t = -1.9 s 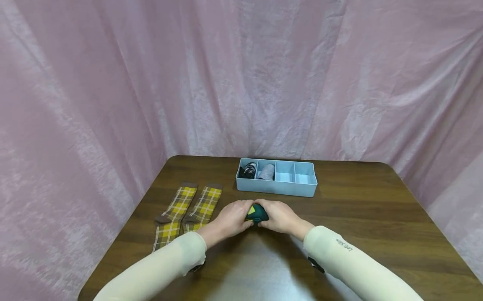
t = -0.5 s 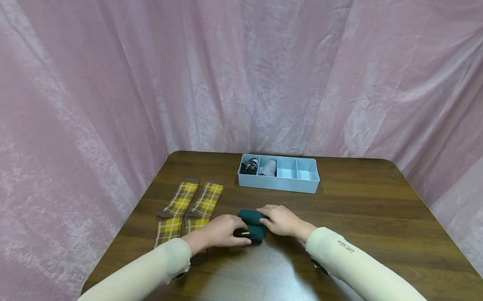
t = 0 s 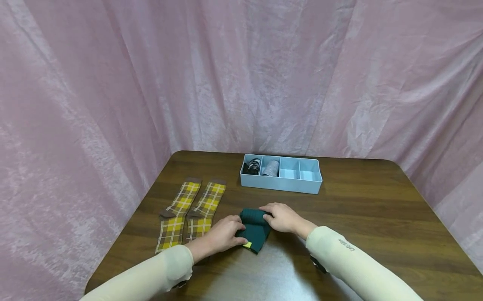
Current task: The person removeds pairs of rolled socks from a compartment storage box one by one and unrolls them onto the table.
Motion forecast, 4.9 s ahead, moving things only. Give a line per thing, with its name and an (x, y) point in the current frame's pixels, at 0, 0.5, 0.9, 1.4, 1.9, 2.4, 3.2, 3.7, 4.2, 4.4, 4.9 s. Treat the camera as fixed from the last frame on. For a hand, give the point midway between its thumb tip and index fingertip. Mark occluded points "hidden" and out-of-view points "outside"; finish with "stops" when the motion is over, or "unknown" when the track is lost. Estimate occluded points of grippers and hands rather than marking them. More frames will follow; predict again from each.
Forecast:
left hand: (244, 236) (246, 240) (246, 240) (246, 240) (246, 240) (245, 242) (245, 244) (244, 247) (243, 248) (238, 244) (230, 231)
right hand: (258, 212) (257, 221) (256, 215) (253, 219) (253, 211) (250, 211) (251, 213) (247, 207) (254, 206) (258, 206) (270, 213)

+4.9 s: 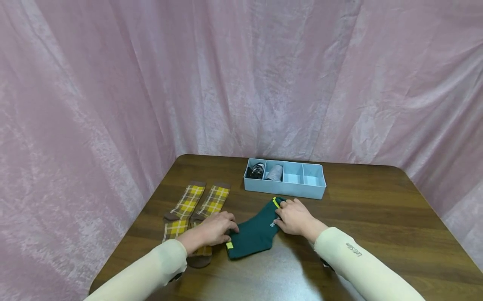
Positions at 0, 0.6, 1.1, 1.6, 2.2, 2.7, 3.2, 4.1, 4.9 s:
left hand: (233, 235) (239, 237) (235, 226) (238, 219) (239, 207) (248, 208) (256, 209) (250, 205) (249, 202)
right hand: (273, 216) (279, 217) (281, 222) (284, 230) (273, 253) (256, 261) (251, 265) (258, 261) (259, 264)

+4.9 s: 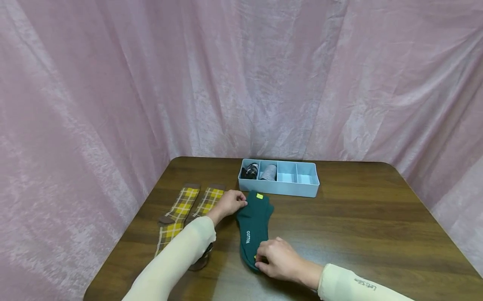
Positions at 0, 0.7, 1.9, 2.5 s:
dark green sock: (254, 227) (256, 224) (231, 230) (231, 230)
dark green sock: hidden (269, 217) (262, 218) (259, 230)
left hand: (244, 202) (247, 198) (229, 204) (233, 212)
right hand: (255, 263) (255, 246) (240, 241) (249, 238)

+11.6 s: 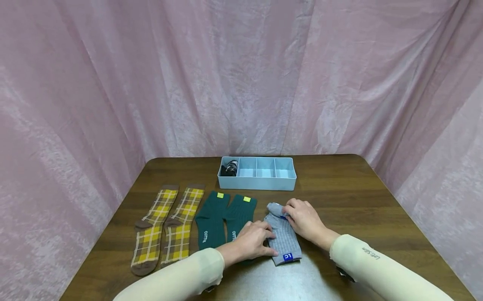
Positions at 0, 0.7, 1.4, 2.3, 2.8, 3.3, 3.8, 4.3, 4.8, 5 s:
gray sock with blue marks: (282, 234) (283, 230) (282, 228) (289, 223) (292, 222) (294, 222) (292, 222) (286, 228) (279, 228) (280, 228)
left hand: (275, 245) (274, 245) (275, 249) (270, 233) (266, 221) (268, 228) (268, 219) (267, 210) stops
right hand: (282, 215) (283, 207) (279, 205) (309, 219) (315, 231) (310, 231) (304, 240) (288, 252) (276, 254) (280, 260)

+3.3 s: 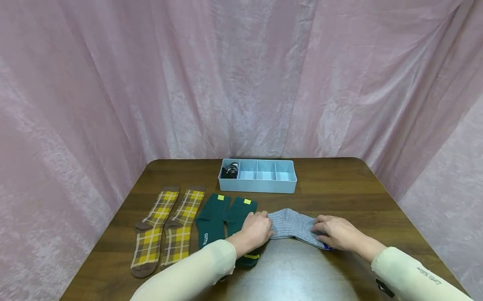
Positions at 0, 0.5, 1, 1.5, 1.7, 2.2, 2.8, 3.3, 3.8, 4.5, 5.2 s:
gray sock with blue marks: (294, 225) (293, 225) (286, 230) (279, 231) (280, 230) (279, 230) (279, 231) (279, 227) (283, 222) (306, 232) (309, 233)
gray sock with blue marks: hidden hidden hidden hidden hidden hidden hidden (287, 252) (287, 252) (287, 252) (284, 238)
left hand: (268, 230) (269, 222) (268, 213) (265, 213) (266, 215) (262, 210) (260, 203) (260, 197) (262, 192) (283, 197) (277, 229)
right hand: (310, 234) (304, 243) (288, 255) (276, 256) (280, 263) (278, 267) (281, 266) (288, 262) (295, 255) (310, 260) (302, 237)

